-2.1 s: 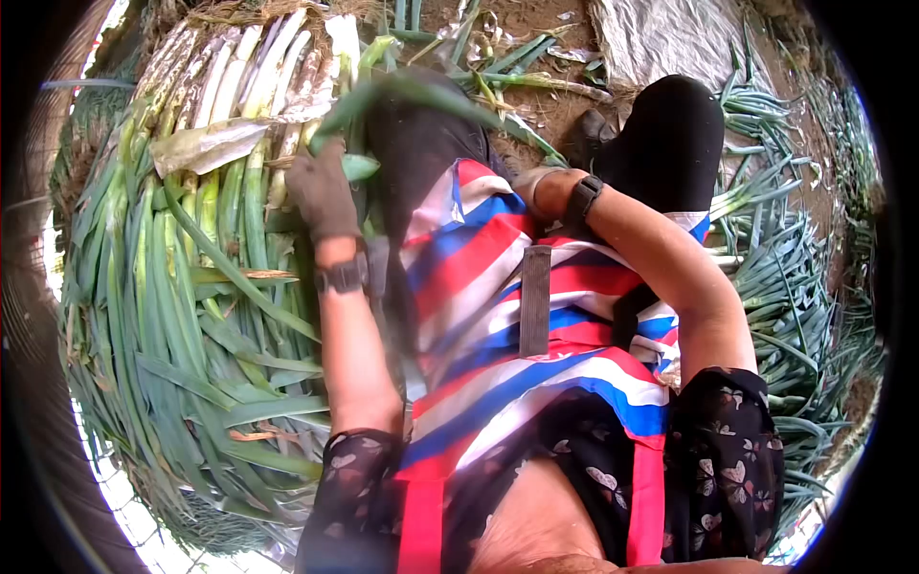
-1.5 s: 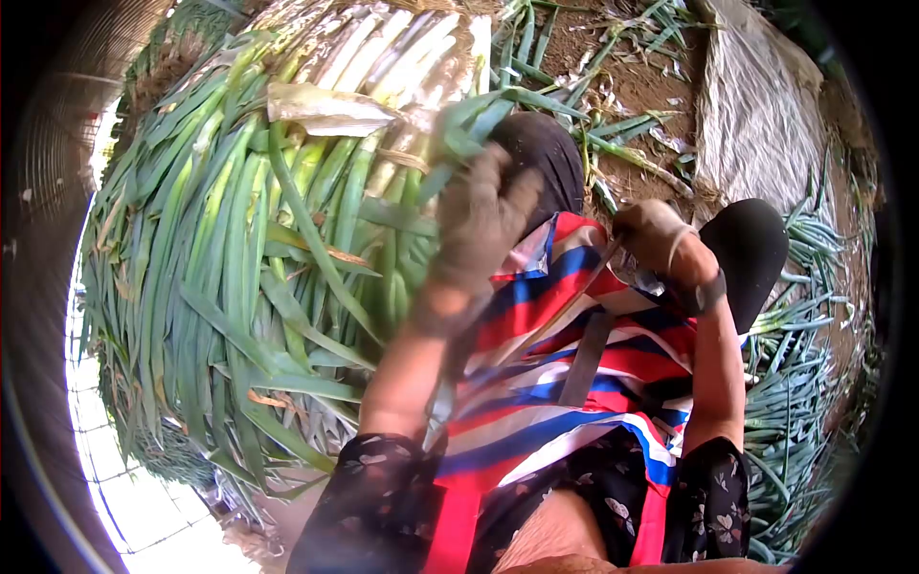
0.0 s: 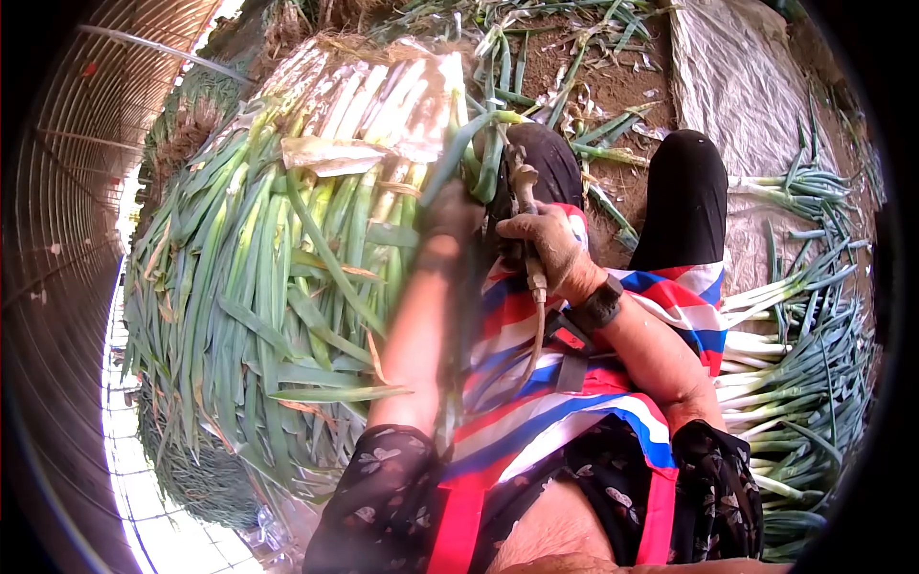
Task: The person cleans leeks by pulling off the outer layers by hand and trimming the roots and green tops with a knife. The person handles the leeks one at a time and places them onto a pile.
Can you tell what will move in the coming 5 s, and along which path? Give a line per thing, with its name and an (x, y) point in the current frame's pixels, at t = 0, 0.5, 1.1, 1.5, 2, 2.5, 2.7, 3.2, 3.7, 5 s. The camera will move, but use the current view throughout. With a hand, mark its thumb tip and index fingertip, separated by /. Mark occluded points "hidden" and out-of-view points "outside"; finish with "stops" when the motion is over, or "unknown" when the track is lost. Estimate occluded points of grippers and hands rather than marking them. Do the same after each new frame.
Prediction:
metal air blow gun with hose: (527, 215) (502, 227) (442, 228) hidden hidden hidden hidden (487, 252) (455, 213) (388, 277)
long leek with roots: (457, 129) (441, 195) (411, 267) (481, 255) (603, 262) hidden outside hidden hidden hidden
left hand: (476, 193)/(469, 187) (431, 280)/(435, 262) (392, 403)/(398, 383) (416, 361)/(425, 354) (498, 225)/(497, 221) (614, 196)/(610, 193) (601, 190)/(598, 187) (486, 244)/(466, 224) (431, 244)/(433, 218) (337, 213)/(326, 219)
right hand: (502, 229)/(502, 232) (478, 255)/(482, 249) (439, 249)/(452, 223) (542, 82)/(543, 75) (678, 256)/(684, 241) unknown

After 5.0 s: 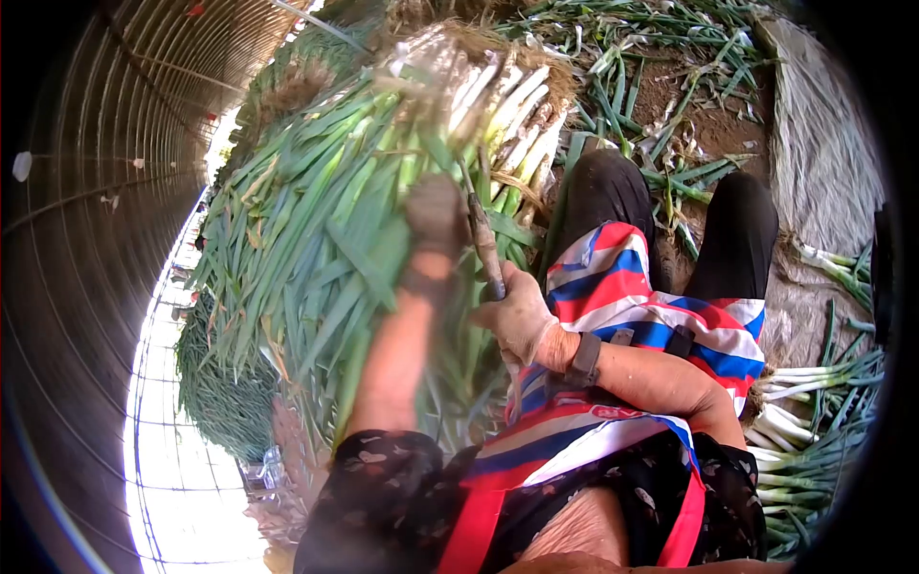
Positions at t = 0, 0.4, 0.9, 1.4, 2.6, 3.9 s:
metal air blow gun with hose: (485, 251) (502, 252) (476, 278) (489, 236) (516, 191) (537, 212)
slender white leek: hidden (465, 153) (456, 167) (457, 162) (490, 197) (480, 209)
left hand: (447, 187)/(435, 189) (452, 187)/(444, 181) (436, 193)/(429, 179) (446, 190)/(431, 182) (454, 299)/(452, 289) (414, 295)/(444, 281)
right hand: (472, 315)/(483, 290) (490, 308)/(497, 287) (465, 335)/(474, 313) (473, 284)/(487, 266) (504, 238)/(507, 215) (513, 258)/(524, 239)

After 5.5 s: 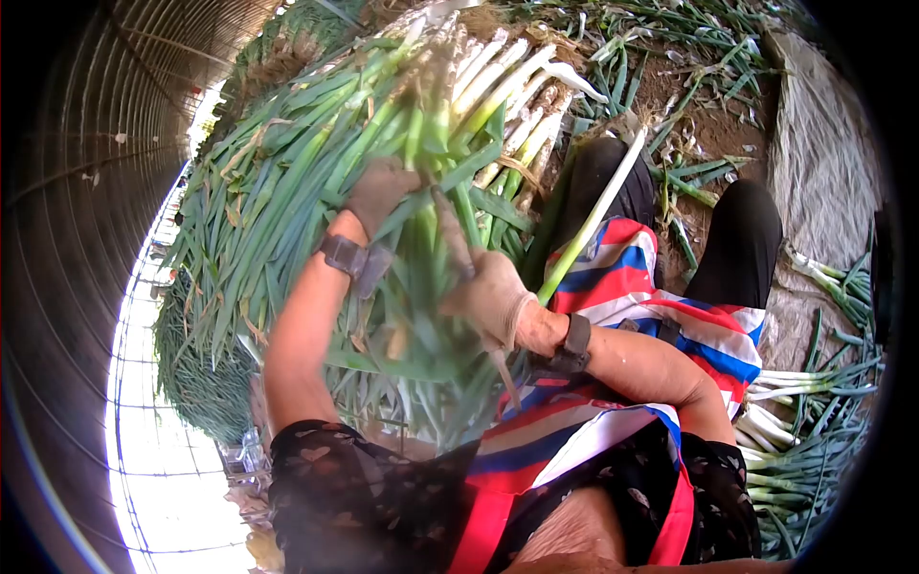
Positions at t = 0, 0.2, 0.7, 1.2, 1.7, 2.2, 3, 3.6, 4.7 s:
metal air blow gun with hose: (455, 244) (467, 251) (468, 216) (462, 137) (465, 194) (496, 190) (537, 211) (506, 296) (487, 205)
leek with pale stalk: (414, 136) (423, 140) (433, 160) (445, 155) (408, 131) (444, 189) (517, 189) stops
leek with green top: hidden hidden hidden hidden hidden hidden (481, 175) (479, 172) (456, 146)
left hand: (418, 180)/(418, 187) (436, 183)/(431, 188) (450, 238)/(424, 235) (469, 255)/(448, 244) (427, 204)/(425, 179) (443, 295)/(457, 294) (524, 260)/(520, 237) (480, 237)/(469, 236) (462, 200)/(466, 188)
right hand: (443, 308)/(455, 280) (450, 306)/(459, 279) (455, 272)/(464, 253) (445, 165)/(455, 174) (440, 242)/(455, 226) (476, 252)/(491, 231) (511, 258)/(527, 242) (502, 355)/(520, 334) (464, 254)/(476, 239)

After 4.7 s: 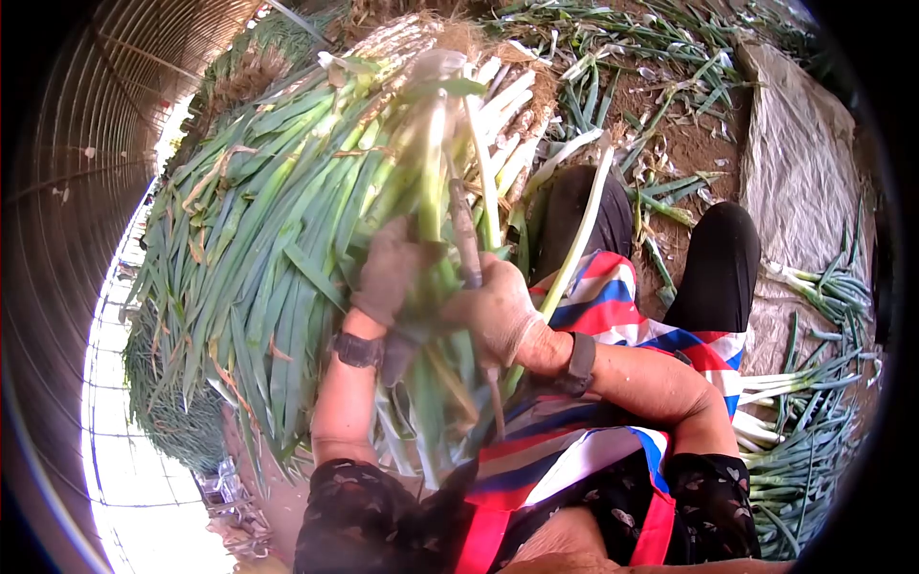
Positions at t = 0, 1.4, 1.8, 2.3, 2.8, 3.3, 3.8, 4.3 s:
metal air blow gun with hose: (467, 244) (509, 197) (485, 166) (547, 184) (456, 271) (460, 279) (473, 257) (532, 151)
leek with green top: (432, 179) (470, 182) (496, 145) (529, 169) (544, 177) stops
thick leek with roots: hidden hidden hidden hidden (433, 172) (440, 163) (459, 149) (456, 162)
left hand: (441, 241)/(444, 226) (466, 275)/(459, 262) (513, 273)/(506, 249) (500, 280)/(496, 264) (402, 224)/(392, 207) (423, 197)/(417, 202) (417, 34)/(425, 42) (430, 190)/(422, 165)
right hand: (443, 298)/(454, 279) (479, 262)/(488, 244) (467, 207)/(471, 208) (509, 208)/(516, 213) (425, 326)/(441, 309) (431, 334)/(456, 311) (442, 313)/(464, 293) (488, 185)/(507, 189)

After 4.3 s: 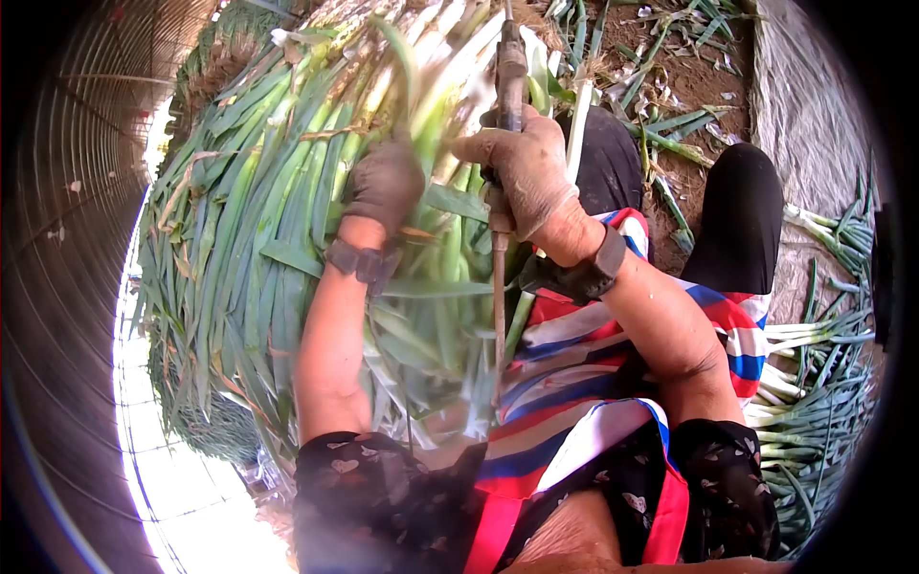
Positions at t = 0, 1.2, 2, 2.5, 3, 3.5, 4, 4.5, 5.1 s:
metal air blow gun with hose: (510, 100) (478, 203) (492, 96) (492, 49) (500, 51) (496, 78) (475, 258) (473, 265) (450, 264)
thick leek with roots: (429, 122) (436, 88) (447, 77) (452, 79) (455, 78) (428, 71) (431, 128) (435, 108) (453, 87)
left hand: (408, 155)/(396, 129) outside (427, 131)/(413, 131) (429, 135)/(418, 134) (433, 132)/(419, 130) (417, 126)/(399, 122) (442, 204)/(418, 191) (411, 176)/(413, 168) (400, 121)/(409, 124)
right hand: (462, 149)/(485, 150) (459, 270)/(485, 247) (460, 137)/(473, 136) (458, 71)/(472, 81) (464, 79)/(470, 89) (471, 109)/(480, 109) (453, 307)/(471, 293) (452, 332)/(475, 309) (446, 333)/(468, 302)

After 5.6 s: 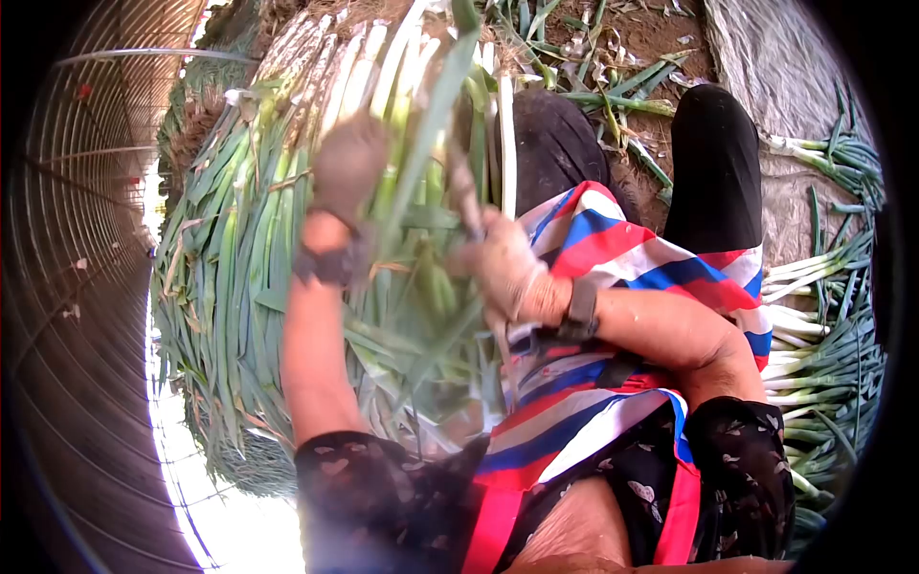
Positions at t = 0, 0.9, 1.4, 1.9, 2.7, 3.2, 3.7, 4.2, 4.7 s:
metal air blow gun with hose: (468, 205) (437, 233) (441, 115) (451, 179) (454, 135) (333, 250) (356, 252) (361, 258) (361, 298)
thick pale leek: (405, 108) (383, 158) (387, 148) (402, 154) (399, 175) stops
leafy leek with dry skin: hidden hidden hidden hidden hidden (272, 173) (286, 168) (292, 168) (294, 199)
left hand: (375, 144)/(374, 133) (385, 203)/(393, 187) (389, 205)/(400, 184) (403, 213)/(414, 190) (334, 215)/(319, 196) (269, 215)/(266, 205) (284, 218)/(283, 205) (291, 193)/(286, 188) (300, 243)/(272, 209)
right hand: (450, 261)/(459, 241) (423, 296)/(446, 276) (440, 182)/(433, 165) (447, 224)/(452, 225) (422, 180)/(437, 173) (336, 310)/(357, 284) (366, 316)/(380, 289) (369, 324)/(377, 298) (365, 364)/(383, 329)

